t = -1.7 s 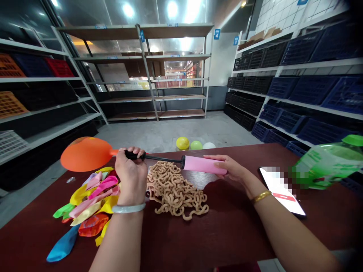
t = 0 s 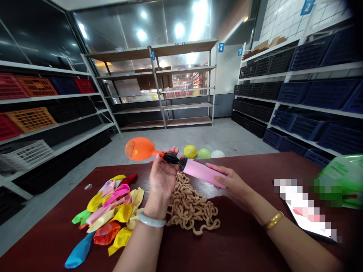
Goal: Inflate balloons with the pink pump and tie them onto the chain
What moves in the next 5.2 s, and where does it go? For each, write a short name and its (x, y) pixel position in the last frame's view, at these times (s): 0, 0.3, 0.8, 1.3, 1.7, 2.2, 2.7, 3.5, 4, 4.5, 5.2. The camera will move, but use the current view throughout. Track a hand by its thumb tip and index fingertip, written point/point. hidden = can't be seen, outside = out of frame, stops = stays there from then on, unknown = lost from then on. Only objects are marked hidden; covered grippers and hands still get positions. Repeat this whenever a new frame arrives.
orange balloon: (140, 149) (134, 155) (112, 161) (142, 158) (123, 165) (130, 157) (139, 165) (141, 168) (124, 165) (125, 161) (136, 172)
pink hand pump: (196, 170) (195, 172) (206, 170) (198, 174) (209, 171) (202, 172) (197, 175) (198, 174) (204, 172) (203, 174) (201, 174)
left hand: (161, 154)/(166, 153) (161, 154)/(165, 157) (138, 153)/(142, 157) (164, 156)/(166, 161) (148, 155)/(150, 160) (153, 155)/(156, 160) (166, 157)/(167, 162) (168, 157)/(170, 162) (151, 155)/(153, 159) (152, 155)/(154, 160) (164, 156)/(165, 161)
right hand: (212, 177)/(205, 165) (211, 180)/(204, 167) (226, 173)/(217, 164) (215, 177)/(207, 167) (227, 171)/(219, 165) (220, 175)/(212, 166) (210, 179)/(204, 167) (211, 182)/(205, 169) (221, 177)/(213, 168) (221, 177)/(212, 168) (217, 178)/(208, 169)

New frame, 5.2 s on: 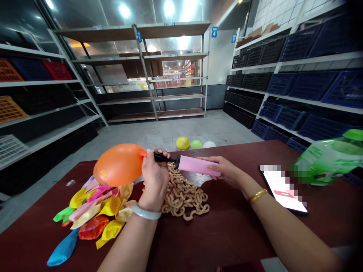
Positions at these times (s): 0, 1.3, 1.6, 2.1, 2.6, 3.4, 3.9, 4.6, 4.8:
orange balloon: (119, 165) (105, 158) (114, 167) (97, 167) (91, 165) (88, 163) (113, 156) (113, 156) (120, 157)
left hand: (151, 147)/(152, 152) (144, 147)/(146, 151) (153, 148)/(154, 152) (142, 147)/(143, 152) (136, 147)/(139, 152) (133, 147)/(135, 151) (157, 148)/(157, 153) (150, 147)/(152, 152) (157, 149)/(158, 153)
right hand: (206, 167)/(198, 159) (210, 165)/(201, 158) (207, 167)/(197, 159) (212, 164)/(202, 158) (214, 165)/(204, 158) (208, 171)/(199, 160) (196, 177)/(191, 158) (201, 175)/(195, 158) (199, 175)/(194, 158)

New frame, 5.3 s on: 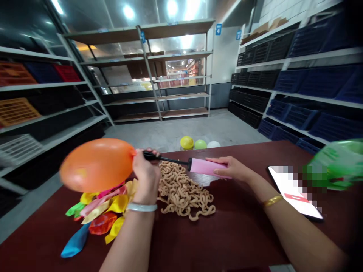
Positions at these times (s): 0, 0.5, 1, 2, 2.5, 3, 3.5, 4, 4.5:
orange balloon: (98, 165) (118, 162) (99, 154) (156, 119) (161, 117) (174, 127) (152, 121) (147, 134) (178, 150)
pink hand pump: (199, 166) (188, 171) (189, 170) (213, 167) (213, 178) (201, 178) stops
tan elastic chain loop: hidden hidden hidden hidden hidden hidden hidden (171, 154) (163, 151)
left hand: (142, 148)/(142, 152) (159, 151)/(162, 155) (150, 150)/(154, 153) (161, 150)/(162, 159) (169, 151)/(169, 156) (163, 152)/(163, 159) (158, 151)/(157, 156) (161, 149)/(160, 155) (171, 153)/(168, 159)
right hand: (212, 173)/(204, 159) (202, 176)/(196, 161) (203, 176)/(197, 161) (216, 172)/(217, 167) (210, 176)/(210, 165) (178, 166)/(180, 163) (173, 160)/(173, 161) (168, 143)/(170, 142) (156, 135)/(152, 138)

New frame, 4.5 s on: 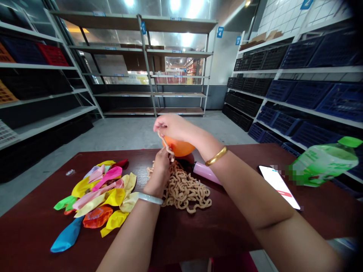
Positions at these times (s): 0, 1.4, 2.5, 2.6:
orange balloon: (179, 145) (185, 132) (158, 126) (156, 126)
tan elastic chain loop: (166, 145) (167, 146) (153, 145) (155, 145)
right hand: (161, 129)/(157, 131) (176, 150)/(176, 152) (170, 156)/(169, 158) (169, 151)/(163, 153)

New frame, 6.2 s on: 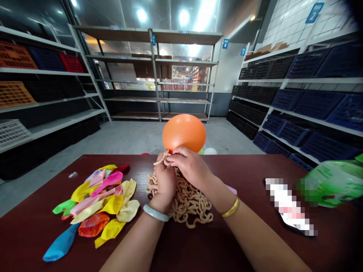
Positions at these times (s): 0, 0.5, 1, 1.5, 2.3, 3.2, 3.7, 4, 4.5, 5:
orange balloon: hidden (185, 137) (204, 147) (202, 145) (205, 149) (202, 149) (190, 135) (185, 131) (187, 133) (180, 129)
tan elastic chain loop: (162, 158) (167, 157) (172, 162) (175, 161) (182, 167) (173, 162) (176, 162) (178, 159) stops
right hand: (172, 162)/(165, 162) (176, 158)/(177, 164) (183, 156)/(174, 157) (186, 149)/(181, 146) (188, 153)/(187, 157) (179, 157)/(176, 155) (178, 154)/(177, 154) (180, 152)/(181, 155) (182, 153)/(178, 158) (183, 152)/(178, 155)

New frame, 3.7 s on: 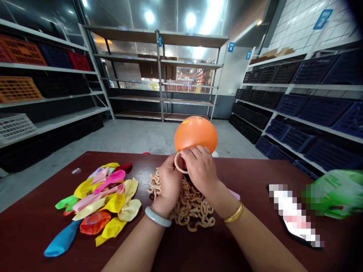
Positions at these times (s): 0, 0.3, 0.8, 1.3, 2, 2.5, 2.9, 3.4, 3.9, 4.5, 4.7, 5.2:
orange balloon: (196, 136) (190, 132) (192, 134) (186, 130) (183, 134) (179, 131) (185, 136) (190, 131) (183, 130) (180, 132) (176, 135) (175, 135)
tan elastic chain loop: (180, 162) (182, 160) (181, 157) (181, 157) (184, 156) (185, 157) (187, 158) (186, 157) (184, 162) (188, 158) stops
left hand: (183, 159)/(185, 155) (183, 158)/(185, 154) (182, 157)/(185, 155) (184, 157)/(186, 154) (186, 158)/(189, 160) (187, 158)/(190, 156) (188, 158)/(191, 156) (188, 158)/(190, 157) (185, 160)/(188, 159) (185, 159)/(188, 158) (185, 159)/(188, 162) (186, 160)/(189, 164)
right hand: (183, 155)/(182, 154) (185, 153)/(185, 156) (186, 154)/(182, 159) (187, 153)/(183, 155) (189, 152)/(183, 155) (190, 151)/(187, 155) (189, 153)/(188, 162) (190, 154)/(189, 158) (186, 158)/(188, 159) stops

